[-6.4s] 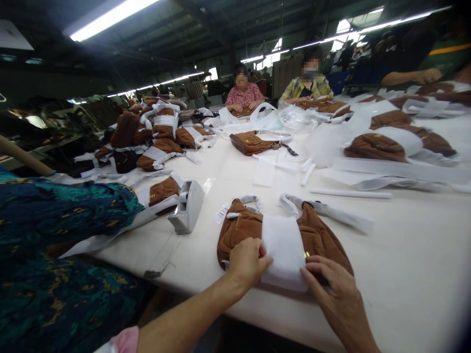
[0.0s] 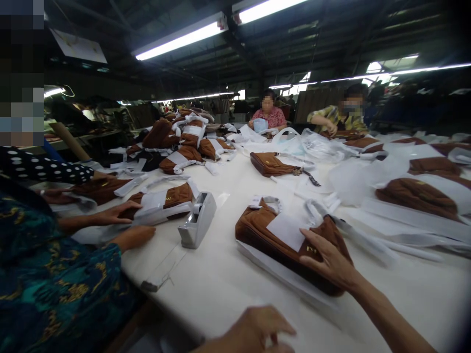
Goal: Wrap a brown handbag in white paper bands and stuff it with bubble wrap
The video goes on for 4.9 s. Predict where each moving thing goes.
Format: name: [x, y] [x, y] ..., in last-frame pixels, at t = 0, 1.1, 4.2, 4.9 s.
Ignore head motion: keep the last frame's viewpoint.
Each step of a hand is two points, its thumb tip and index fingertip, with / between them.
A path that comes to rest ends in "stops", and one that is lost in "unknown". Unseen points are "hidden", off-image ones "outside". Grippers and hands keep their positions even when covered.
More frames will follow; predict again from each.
brown handbag: [291, 245] [292, 278] [240, 252] [287, 287]
blue plastic bag with strap: hidden hidden [279, 244] [294, 240]
left hand: [291, 344]/[294, 325] [239, 287]/[250, 282] [280, 277]/[269, 266] [281, 300]/[267, 271]
right hand: [301, 255]/[300, 231] [304, 204]/[303, 199] [286, 235]/[279, 241] [288, 218]/[292, 222]

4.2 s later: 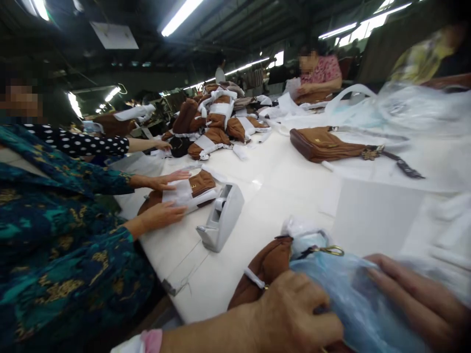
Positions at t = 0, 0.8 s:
brown handbag: [276, 284] outside
blue plastic bag with strap: [353, 294] [408, 317]
left hand: outside/[331, 329] outside/[329, 349]
right hand: [371, 283]/[352, 285] [391, 263]/[397, 268]

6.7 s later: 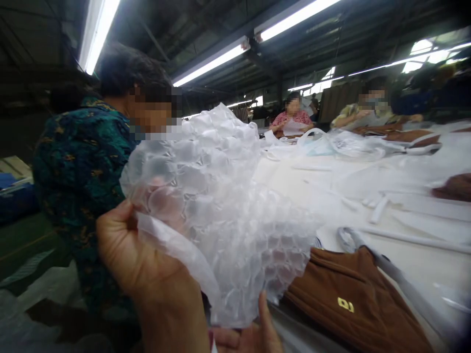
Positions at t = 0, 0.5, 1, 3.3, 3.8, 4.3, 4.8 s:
bubble wrap: [217, 211] [294, 232] [284, 191] [325, 225] [318, 217] [312, 210] [313, 218]
right hand: [262, 290]/[220, 317] [309, 240]/[302, 231] [323, 190]/[319, 186] unknown

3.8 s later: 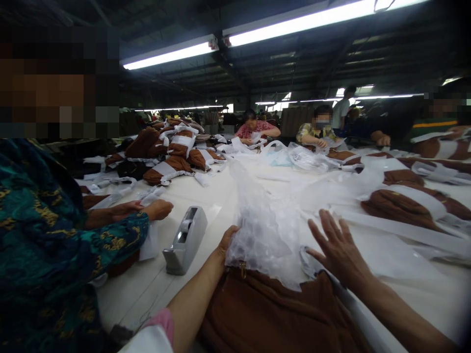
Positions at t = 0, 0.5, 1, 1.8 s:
brown handbag: [280, 316] [280, 316] [280, 316] [271, 305]
bubble wrap: [282, 248] [275, 239] [276, 249] [302, 254]
right hand: [308, 242]/[304, 221] [303, 242]/[289, 241] [281, 252]/[268, 211] [287, 218]/[291, 225]

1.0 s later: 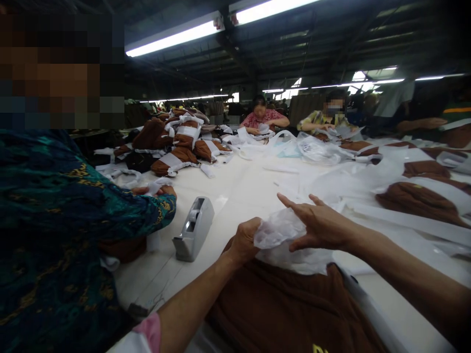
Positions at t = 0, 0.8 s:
brown handbag: [287, 309] [279, 294]
bubble wrap: [286, 240] [312, 246]
left hand: [274, 235]/[271, 237] [269, 270]/[256, 264]
right hand: [291, 243]/[278, 202] [297, 210]/[301, 217]

